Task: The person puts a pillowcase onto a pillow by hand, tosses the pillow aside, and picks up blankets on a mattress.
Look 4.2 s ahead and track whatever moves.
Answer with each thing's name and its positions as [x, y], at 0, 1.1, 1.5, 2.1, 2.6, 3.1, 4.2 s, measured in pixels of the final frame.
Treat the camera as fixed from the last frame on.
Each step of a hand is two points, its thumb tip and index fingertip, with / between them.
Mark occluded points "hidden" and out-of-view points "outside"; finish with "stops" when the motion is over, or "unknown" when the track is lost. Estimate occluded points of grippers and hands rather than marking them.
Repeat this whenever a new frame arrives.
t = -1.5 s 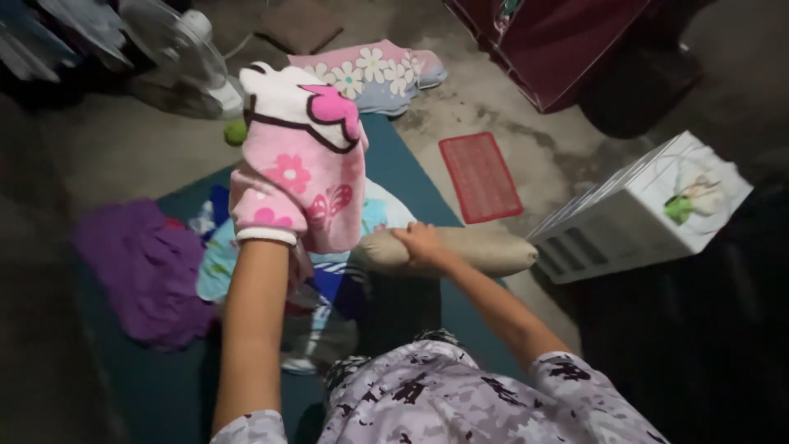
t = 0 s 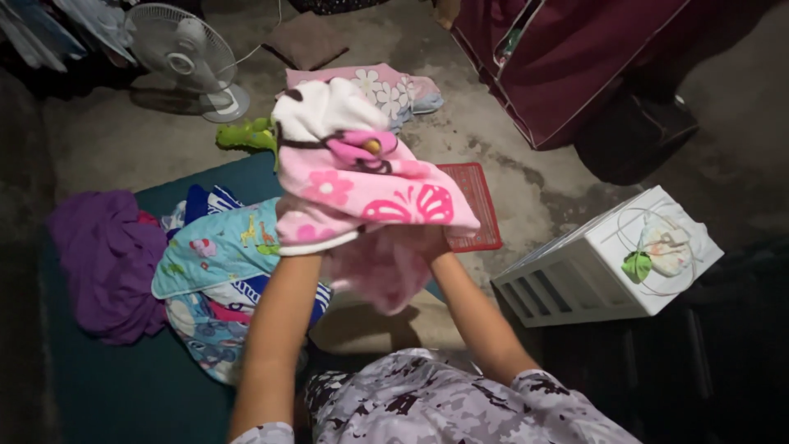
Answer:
pink floral butterfly pillowcase: [360, 185] [386, 232] [383, 245] [389, 262] [388, 239] [412, 241] [375, 202]
beige pillow: [388, 326] [388, 326] [388, 326] [388, 326] [388, 326] hidden [360, 240]
left hand: [329, 171]/[346, 150] [283, 199]/[291, 177] [318, 227]/[333, 202] [323, 289]/[338, 275] [354, 218]/[366, 197] [333, 258]/[347, 227] [334, 196]/[317, 175]
right hand: [391, 200]/[399, 173] [478, 205]/[446, 189] [488, 205]/[454, 193] [476, 230]/[453, 208] [442, 280]/[424, 247] [497, 211]/[485, 197] [420, 197]/[423, 190]

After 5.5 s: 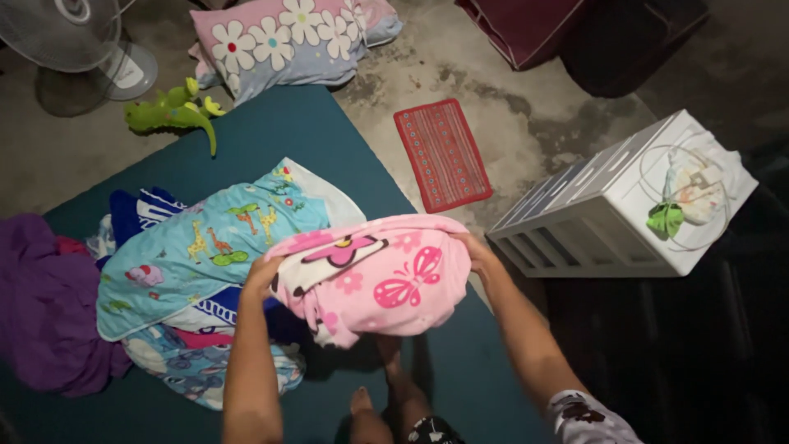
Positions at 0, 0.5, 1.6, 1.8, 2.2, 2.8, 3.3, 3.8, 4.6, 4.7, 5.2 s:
pink floral butterfly pillowcase: [370, 276] [383, 261] [386, 294] [380, 289] [377, 284] [367, 297] [384, 272] [390, 275] [389, 255] [386, 249] [383, 251]
left hand: [288, 254]/[291, 248] [321, 272]/[290, 244] [303, 275]/[315, 275] [290, 273]/[301, 267] [288, 273]/[289, 264] [290, 272]/[299, 269] [284, 261]/[286, 248] [323, 288]/[303, 260] [331, 275]/[321, 247] [328, 268]/[323, 253] [318, 263]/[313, 241]
right hand: [444, 232]/[433, 229] [447, 227]/[446, 220] [453, 244]/[442, 246] [457, 240]/[446, 243] [457, 238]/[458, 235] [446, 244]/[446, 240] [474, 244]/[471, 231] [448, 281]/[437, 288] [391, 299]/[389, 282] [390, 286]/[387, 277] [375, 223]/[377, 215]

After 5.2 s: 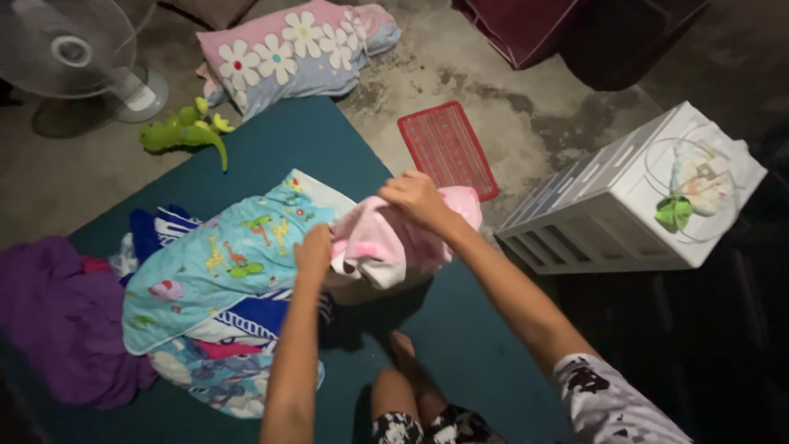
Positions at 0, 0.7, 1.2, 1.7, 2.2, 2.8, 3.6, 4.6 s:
pink floral butterfly pillowcase: [394, 237] [406, 235] [396, 216] [385, 239] [397, 237] [386, 247] [399, 242] [390, 263]
beige pillow: [376, 289] [367, 298] [389, 283] [392, 291] [408, 287] [403, 293] [408, 299] [413, 325]
left hand: [332, 251]/[326, 231] [364, 270]/[343, 230] [352, 252]/[329, 230] [298, 259]/[304, 250] [313, 277]/[314, 276] [313, 295]/[305, 290] [327, 289]/[324, 280] [328, 323]/[319, 312]
right hand: [386, 208]/[388, 201] [442, 260]/[438, 246] [433, 141]/[432, 130] [466, 207]/[465, 199] [482, 207]/[478, 212] [474, 216]/[471, 213] [463, 243]/[465, 234] [475, 212]/[465, 207]

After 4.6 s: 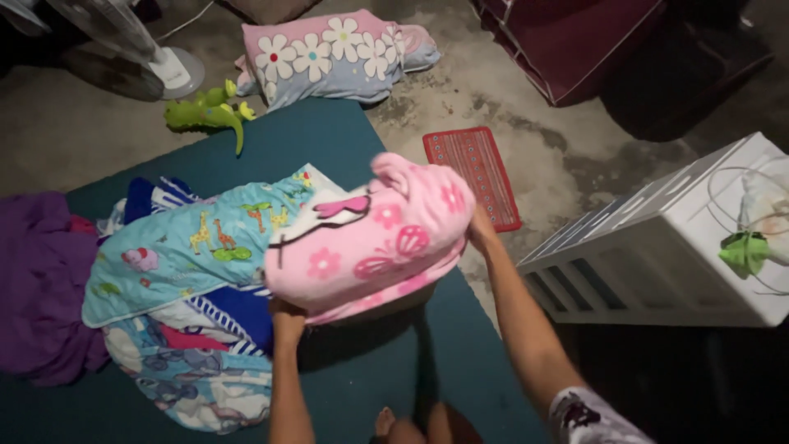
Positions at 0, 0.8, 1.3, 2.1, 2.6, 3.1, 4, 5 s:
pink floral butterfly pillowcase: [370, 241] [388, 255] [393, 287] [376, 271] [339, 276] [334, 258] [290, 199] [221, 198]
beige pillow: [385, 308] hidden hidden hidden hidden hidden [373, 319] [331, 299]
left hand: [297, 294]/[289, 281] [293, 276]/[292, 271] [292, 304]/[299, 301] [263, 308]/[271, 304] [241, 290]/[241, 287] [208, 313]/[217, 314] [196, 232]/[186, 240] [167, 325]/[164, 323]
right hand: [464, 200]/[455, 196] [473, 225]/[474, 220] [458, 241]/[451, 231] [469, 216]/[454, 211] [423, 229]/[425, 211] [429, 171]/[422, 164] [368, 120]/[391, 112] [343, 138]/[335, 115]

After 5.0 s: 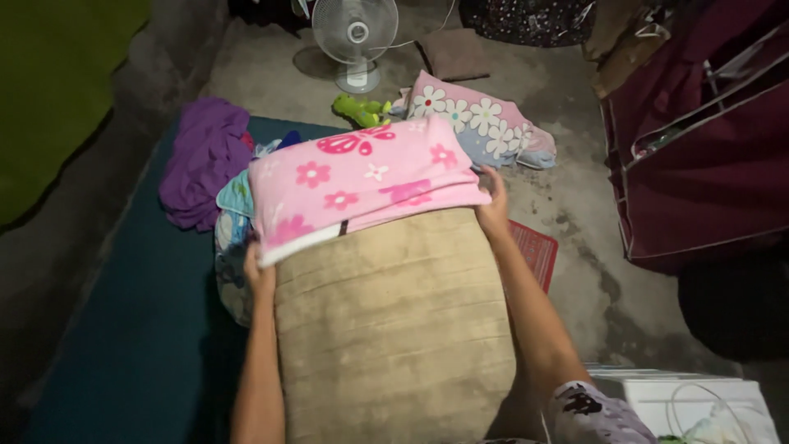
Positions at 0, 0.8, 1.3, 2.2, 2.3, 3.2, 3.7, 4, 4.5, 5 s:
pink floral butterfly pillowcase: [364, 183] [378, 187] [312, 198] [320, 169] [312, 166] [361, 180] [361, 196] [367, 192] [363, 205] [374, 200]
beige pillow: [388, 302] [402, 309] [359, 308] [369, 300] [361, 297] [384, 304] [390, 310] [396, 308] [396, 316] [404, 337]
left hand: [269, 246]/[267, 243] [287, 282]/[289, 269] [256, 296]/[251, 279] [246, 281]/[237, 286] [232, 281]/[198, 268] [240, 303]/[233, 289] [273, 278]/[270, 262] [314, 261]/[311, 243] [356, 282]/[346, 256] [328, 311]/[332, 295]
right hand: [471, 190]/[475, 172] [486, 250]/[493, 240] [409, 219]/[406, 201] [454, 168]/[447, 166] [454, 161]/[441, 160] [493, 270]/[493, 255] [486, 241]/[484, 228] [460, 241]/[462, 204] [427, 227]/[429, 219] [451, 277]/[454, 268]

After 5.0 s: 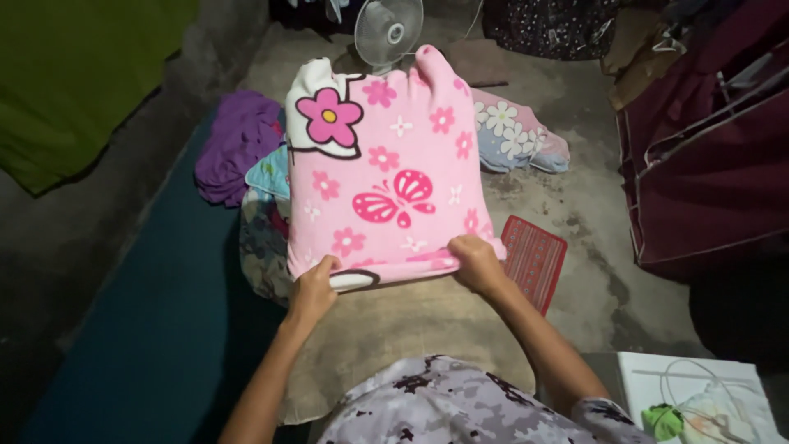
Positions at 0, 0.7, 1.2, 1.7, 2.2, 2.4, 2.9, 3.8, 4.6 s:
pink floral butterfly pillowcase: [385, 179] [368, 187] [382, 176] [390, 161] [394, 199] [373, 215] [396, 186] [364, 211] [392, 139]
beige pillow: [401, 311] [388, 287] [392, 302] [395, 331] [406, 304] [403, 315] [400, 294] [397, 317] [402, 269]
left hand: [331, 280]/[337, 264] [267, 267]/[259, 254] [262, 268]/[260, 254] [278, 283]/[275, 261] [380, 246]/[389, 232] [392, 268]/[400, 257] [336, 233]/[341, 224] [338, 278]/[340, 259] [388, 207]/[397, 181]
right hand: [451, 259]/[454, 250] [489, 202]/[480, 197] [521, 235]/[508, 232] [516, 275]/[514, 265] [449, 258]/[461, 236] [432, 243]/[435, 226] [444, 246]/[445, 227] [477, 241]/[465, 240] [433, 214]/[440, 201]

